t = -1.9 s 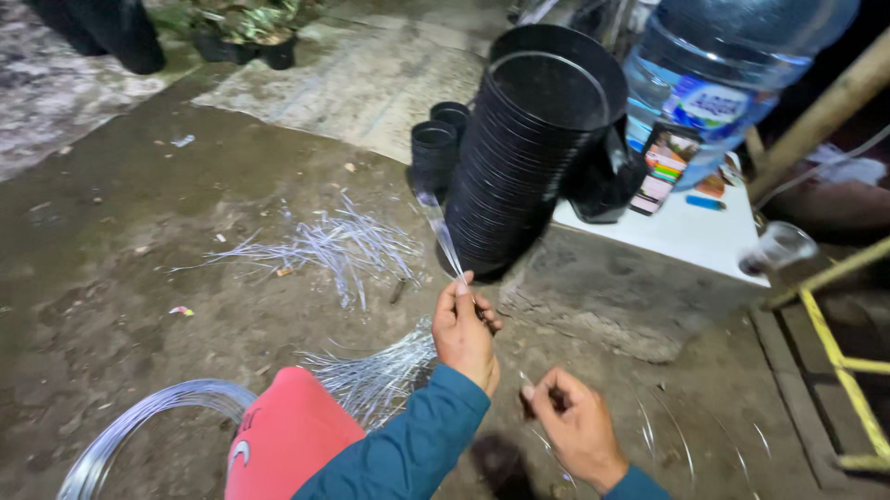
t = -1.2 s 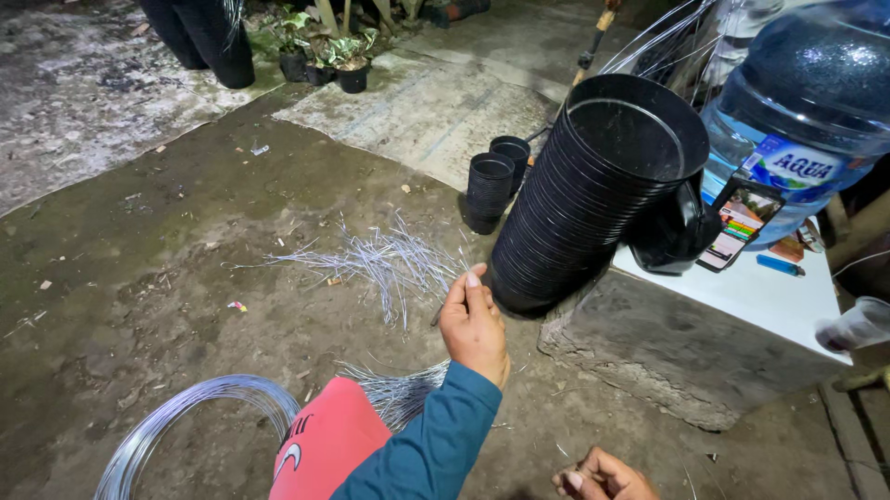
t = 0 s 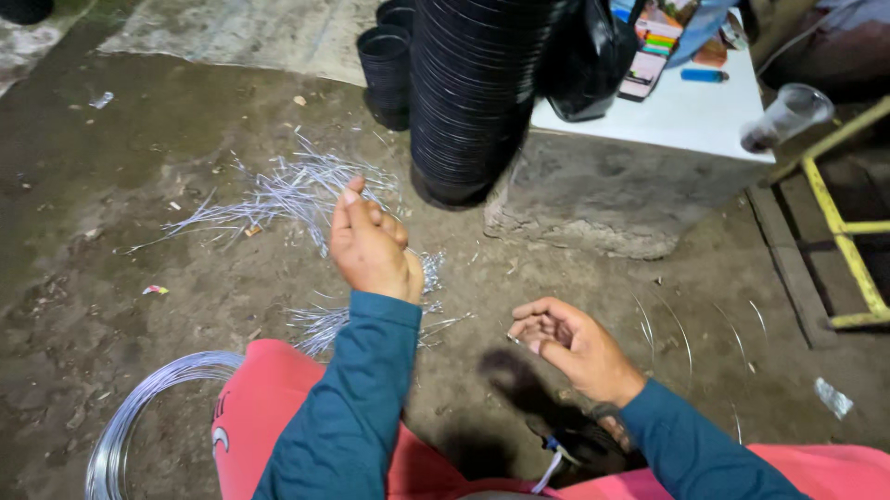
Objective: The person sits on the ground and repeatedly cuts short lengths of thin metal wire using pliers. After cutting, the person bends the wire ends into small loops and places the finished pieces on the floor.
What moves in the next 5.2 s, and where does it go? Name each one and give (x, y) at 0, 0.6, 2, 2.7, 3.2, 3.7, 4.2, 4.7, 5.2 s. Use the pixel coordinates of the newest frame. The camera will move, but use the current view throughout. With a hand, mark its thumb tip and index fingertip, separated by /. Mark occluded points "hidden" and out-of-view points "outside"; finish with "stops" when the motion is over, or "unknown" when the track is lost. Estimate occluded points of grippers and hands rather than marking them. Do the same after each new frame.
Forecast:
thin silver wire strands: (382, 236) (434, 272) (574, 331) (576, 335) (561, 298) (546, 297) (552, 306) (564, 327) (567, 332)
left hand: (347, 193)/(363, 178) (356, 189)/(370, 178) (564, 341)/(569, 327) (564, 342)/(570, 326) (545, 311)/(548, 304) (538, 301)/(539, 289) (537, 310)/(542, 304) (548, 331)/(552, 325) (550, 332)/(555, 324)
right hand: (534, 343)/(518, 318) (523, 327)/(522, 337) (585, 338)/(586, 344) (589, 334)/(592, 342) (616, 305)/(599, 283) (560, 361)/(549, 335) (558, 335)/(551, 329) (574, 292)/(566, 288) (603, 313)/(594, 303)

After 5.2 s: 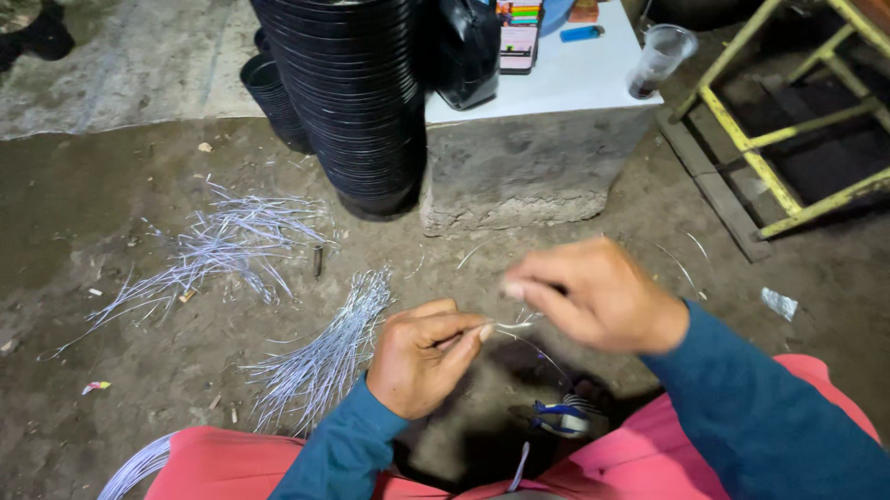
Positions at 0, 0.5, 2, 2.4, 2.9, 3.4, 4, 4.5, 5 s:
thin silver wire strands: (498, 326) (476, 307) (495, 319) (477, 308) (476, 295) (457, 275) (491, 294) (503, 298) (527, 261)
left hand: (481, 331)/(486, 321) (466, 310)/(465, 306) (478, 326)/(480, 321) (468, 317)/(469, 319) (467, 305)/(463, 303) (454, 286)/(460, 289) (480, 310)/(478, 294) (473, 320)/(475, 317) (405, 310)/(409, 307)
right hand: (526, 300)/(517, 292) (506, 352)/(501, 349) (511, 290)/(510, 291) (482, 323)/(475, 334) (496, 335)/(489, 336) (486, 323)/(477, 324) (525, 270)/(509, 283) (589, 249)/(585, 272) (718, 194)/(720, 225)

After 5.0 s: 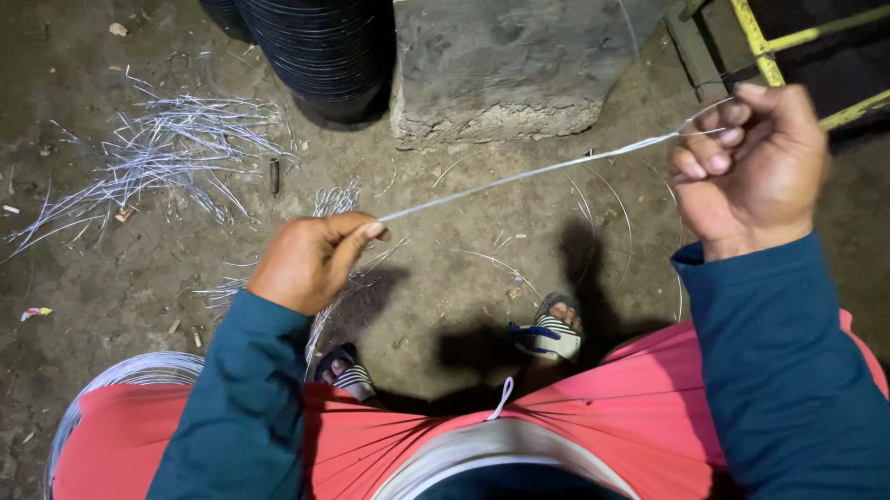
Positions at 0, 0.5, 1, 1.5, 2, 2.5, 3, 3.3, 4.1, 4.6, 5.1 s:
thin silver wire strands: (515, 178) (585, 149) (419, 231) (400, 129) (381, 62) (452, 78) (491, 87) (491, 72) (504, 75) (527, 101) (551, 155)
blue and white handled pliers: (535, 336) (535, 336) (508, 335) (495, 334) (482, 320) (460, 253) (464, 269) (470, 268) (462, 265) stops
left hand: (371, 234)/(377, 231) (330, 236)/(337, 237) (438, 247)/(445, 248) (427, 238)/(431, 237) (400, 220)/(414, 217) (405, 221)/(416, 221) (416, 234)/(422, 236) (411, 228)/(419, 230) (399, 217)/(410, 223) (409, 224)/(416, 228) (426, 237)/(425, 245)
right hand: (752, 94)/(748, 134) (636, 147)/(629, 155) (457, 272)/(450, 260) (516, 342)/(508, 318) (504, 330)/(506, 312) (476, 268)/(466, 280) (476, 283)/(468, 296) (479, 282)/(477, 290) (476, 288)/(459, 264) (465, 277)/(451, 296) (467, 283)/(457, 293)

